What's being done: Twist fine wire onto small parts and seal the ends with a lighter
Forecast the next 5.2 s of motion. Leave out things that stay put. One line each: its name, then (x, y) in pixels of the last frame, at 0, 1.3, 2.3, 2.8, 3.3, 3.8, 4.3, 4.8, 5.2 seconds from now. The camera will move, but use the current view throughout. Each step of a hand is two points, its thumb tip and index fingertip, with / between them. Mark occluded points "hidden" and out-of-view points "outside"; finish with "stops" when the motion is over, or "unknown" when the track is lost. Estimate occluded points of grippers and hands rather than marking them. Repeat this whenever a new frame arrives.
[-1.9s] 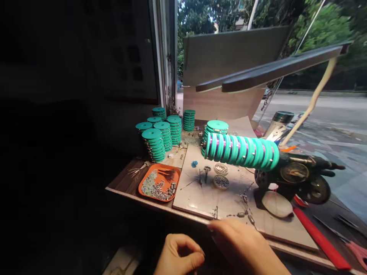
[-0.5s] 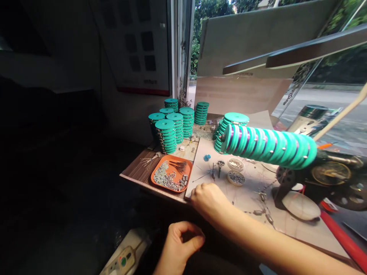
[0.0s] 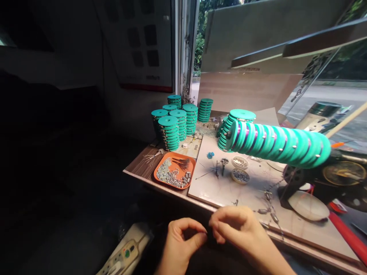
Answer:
fine wire with small blue part: (208, 231) (212, 237) (210, 238) (214, 233) (213, 237) (210, 234) (210, 235) (210, 237) (224, 206)
left hand: (212, 235)/(207, 236) (210, 236)/(212, 242) (206, 239)/(209, 245) (210, 234)/(210, 234) (210, 230)/(208, 231) (206, 232)/(210, 237) (207, 230)/(210, 238) (203, 234)/(210, 241) (204, 233)/(211, 223)
right hand: (207, 220)/(206, 232) (213, 235)/(212, 243) (212, 239)/(212, 247) (220, 244)/(218, 244) unknown

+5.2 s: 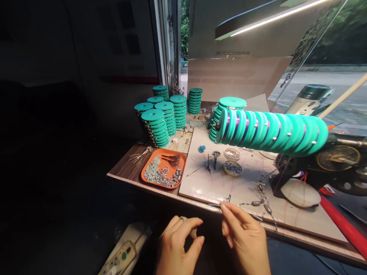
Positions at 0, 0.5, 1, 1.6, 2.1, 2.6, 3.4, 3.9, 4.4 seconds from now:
fine wire with small blue part: (217, 205) (211, 199) (210, 199) (206, 210) hidden hidden hidden hidden hidden
beaded line with metal sinker: (228, 200) (228, 200) (228, 200) (228, 200) (228, 200) (228, 200) (228, 200) (210, 230) (212, 212)
left hand: (197, 236)/(204, 225) (195, 231)/(202, 231) (197, 227)/(202, 228) (198, 209)/(205, 212) (195, 226)/(195, 232) (198, 242)/(197, 240) (204, 244)/(203, 242) outside unknown
right hand: (220, 208)/(218, 206) (213, 202)/(212, 201) (214, 201)/(212, 201) (208, 215)/(204, 216) (203, 176)/(197, 185) (246, 232)/(238, 229) (235, 202)/(230, 207) (216, 224)/(213, 212) (178, 265)/(185, 273)

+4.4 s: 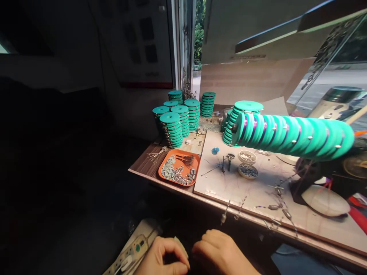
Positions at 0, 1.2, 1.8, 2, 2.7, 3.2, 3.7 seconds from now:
right hand: (194, 253)/(201, 261) (198, 249)/(201, 266) (197, 249)/(202, 265) (197, 250)/(201, 266) (198, 253)/(199, 268) stops

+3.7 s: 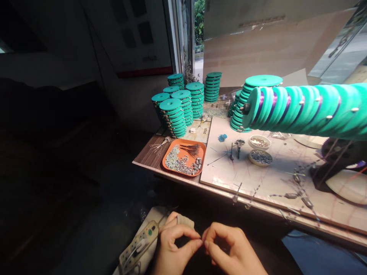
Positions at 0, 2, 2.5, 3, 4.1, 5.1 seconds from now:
fine wire with small blue part: (203, 241) hidden hidden hidden (217, 248) (214, 248)
left hand: (198, 238)/(199, 243) (198, 257)/(196, 260) (197, 258)/(194, 260) (188, 252)/(193, 263) (209, 246)/(213, 254) (206, 245)/(210, 257)

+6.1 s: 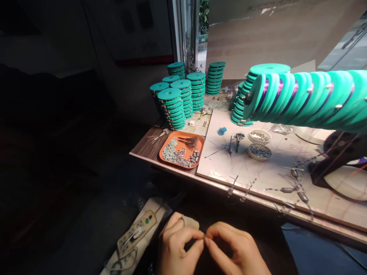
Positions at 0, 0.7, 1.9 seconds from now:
right hand: (208, 239)/(207, 249) (210, 241)/(206, 249) (208, 241)/(202, 242)

